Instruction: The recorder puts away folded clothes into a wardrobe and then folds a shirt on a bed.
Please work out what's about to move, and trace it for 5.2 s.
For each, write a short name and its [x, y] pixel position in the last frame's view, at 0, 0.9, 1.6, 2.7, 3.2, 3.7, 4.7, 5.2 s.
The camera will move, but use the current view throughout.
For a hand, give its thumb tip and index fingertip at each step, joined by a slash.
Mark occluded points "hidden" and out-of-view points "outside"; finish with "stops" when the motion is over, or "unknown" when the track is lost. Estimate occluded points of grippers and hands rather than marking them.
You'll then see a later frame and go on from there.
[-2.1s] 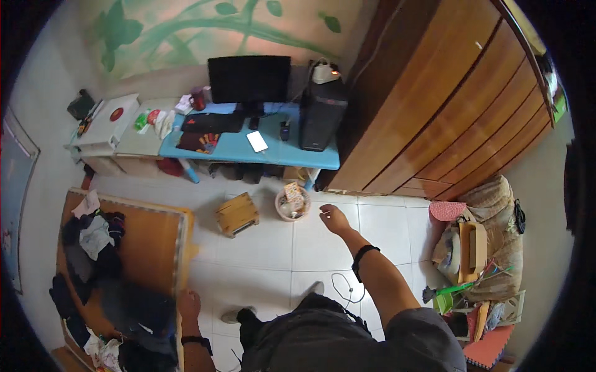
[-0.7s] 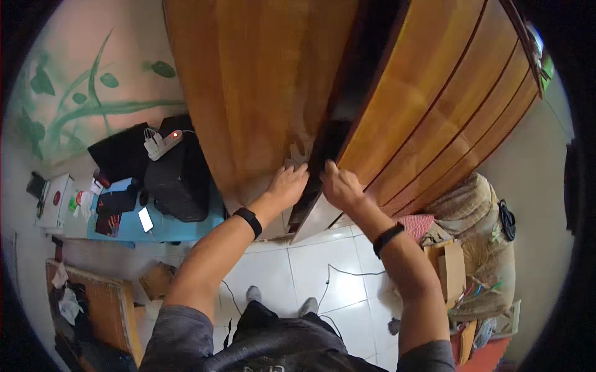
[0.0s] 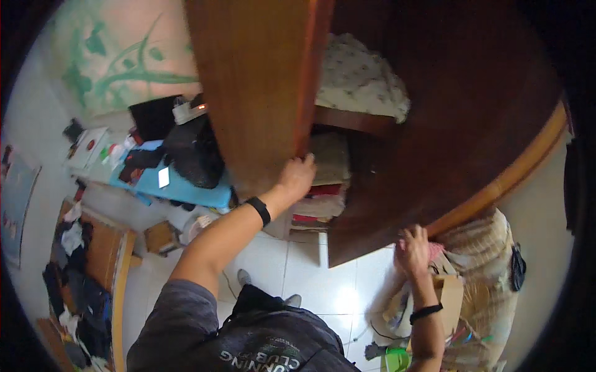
left wooden wardrobe door: [256, 102] [166, 114] [119, 100] stops
right wooden wardrobe door: [456, 149] [375, 80] stops
folded navy clothes stack: [96, 307] [96, 307] [96, 307] [90, 301] [100, 302] [105, 293] [98, 295] [96, 281]
left hand: [308, 173]/[308, 168] [160, 264]/[156, 252] [105, 339]/[100, 334] [94, 324]/[95, 325] [106, 323]/[110, 323] [105, 317]/[110, 316] [89, 302]/[94, 303] [77, 282]/[83, 280]
right hand: [400, 243]/[402, 235] [228, 277]/[231, 273] [104, 288]/[101, 284] [82, 292]/[83, 288] [77, 290]/[84, 295] [86, 283]/[92, 281] [78, 281]/[85, 282] [81, 270]/[90, 272]

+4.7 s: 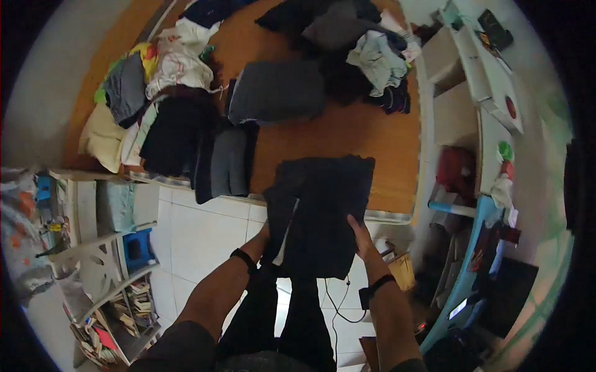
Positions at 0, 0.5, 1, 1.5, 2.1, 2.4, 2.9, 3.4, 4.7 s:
folded navy clothes stack: [317, 219] [369, 338] outside outside hidden hidden hidden hidden hidden
left hand: [294, 212]/[297, 212] [367, 338]/[369, 326] outside outside unknown
right hand: [350, 214]/[346, 212] outside/[386, 354] outside outside unknown

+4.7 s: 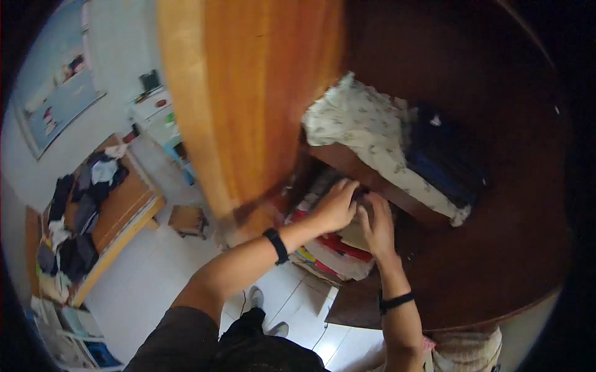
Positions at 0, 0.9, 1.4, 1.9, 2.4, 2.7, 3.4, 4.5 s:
left hand: [354, 203]/[355, 183] [122, 306]/[116, 296] [84, 287]/[80, 282] [68, 272]/[65, 270] [51, 259]/[49, 258] [47, 250]/[45, 250] [50, 249]/[48, 248] [68, 235]/[66, 236]
right hand: [362, 210]/[369, 197] [173, 253]/[176, 249] [105, 224]/[106, 222] [72, 220]/[72, 218] [52, 213]/[53, 212] [51, 207]/[52, 206] [52, 213]/[53, 212] [78, 207]/[83, 205]

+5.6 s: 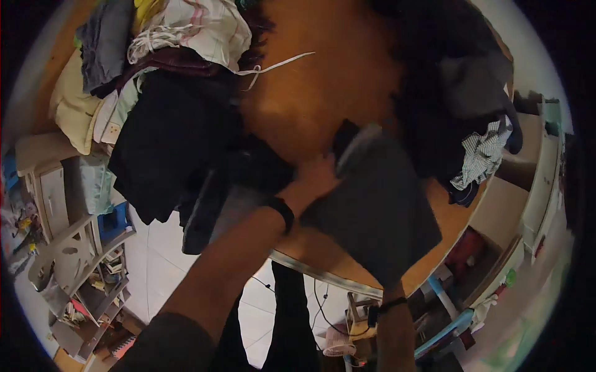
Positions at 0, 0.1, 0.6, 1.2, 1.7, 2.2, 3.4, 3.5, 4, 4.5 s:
folded gray clothes stack: [374, 205] [371, 219] [351, 266] [342, 276] [319, 327] outside outside hidden hidden outside
left hand: [334, 168]/[320, 153] [346, 193]/[332, 174] [280, 243]/[288, 239] [315, 265]/[324, 265] [292, 302]/[302, 296] outside outside unknown
right hand: [398, 234]/[389, 228] [390, 258]/[382, 252] [408, 275]/[424, 257] [370, 268]/[372, 256] [347, 322]/[341, 307] outside outside outside unknown

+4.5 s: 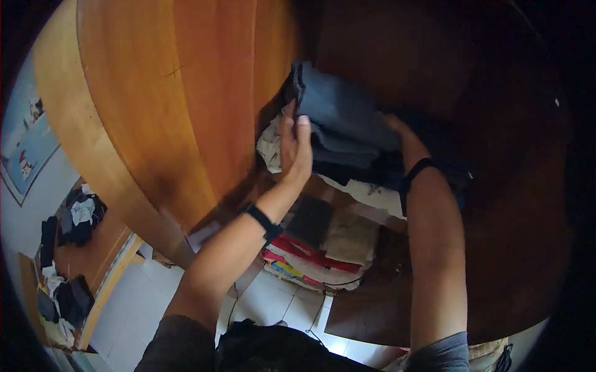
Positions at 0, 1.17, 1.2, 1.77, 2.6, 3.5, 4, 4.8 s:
left wooden wardrobe door: [158, 126] [158, 126] [158, 126] [158, 126] [240, 208] [297, 215] [300, 174] [300, 174]
folded gray clothes stack: [340, 119] [192, 162] [192, 162] [192, 162] hidden hidden hidden hidden
left hand: [304, 117]/[295, 101] [261, 286]/[257, 261] [253, 298]/[252, 274] [139, 318]/[132, 306] [123, 339]/[116, 332] [110, 327]/[105, 324] [86, 311]/[83, 309] [65, 277]/[62, 276]
right hand: [368, 95]/[368, 114] [269, 273]/[282, 253] [262, 280]/[274, 261] [200, 274]/[219, 254] [210, 295]/[220, 282] [275, 245]/[289, 242] [158, 232]/[163, 225] [99, 202]/[99, 198]

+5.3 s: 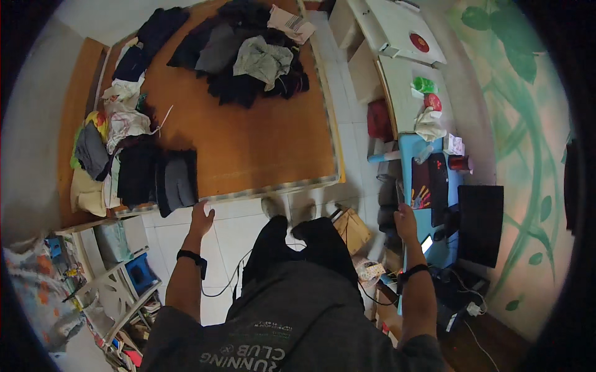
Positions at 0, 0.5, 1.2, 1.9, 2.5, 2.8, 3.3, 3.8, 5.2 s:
small wooden stool: [352, 230] [352, 230] [352, 230] [333, 228] [310, 214] [302, 212] hidden hidden hidden
green-and-white striped shirt: [263, 61] [263, 61] [263, 61] [263, 61] [263, 61] [263, 61] [263, 61] [263, 61] [291, 149]
dark garment with red and white piping: [292, 84] [292, 84] [292, 84] [292, 84] [292, 84] [292, 84] [292, 84] [286, 96] [314, 171]
left hand: [212, 211]/[205, 200] [213, 194]/[205, 186] [241, 233]/[232, 228] [234, 239]/[228, 236] [228, 237]/[222, 235] [226, 230]/[219, 227] [233, 193]/[226, 187] [261, 167]/[249, 160] [281, 169]/[275, 161]
right hand: [394, 213]/[399, 204] [389, 178]/[390, 172] [369, 193]/[368, 193] [360, 193]/[360, 193] [365, 195]/[365, 195] [364, 190]/[365, 190] [361, 154]/[359, 149] [296, 127]/[291, 118] [299, 138]/[298, 133]

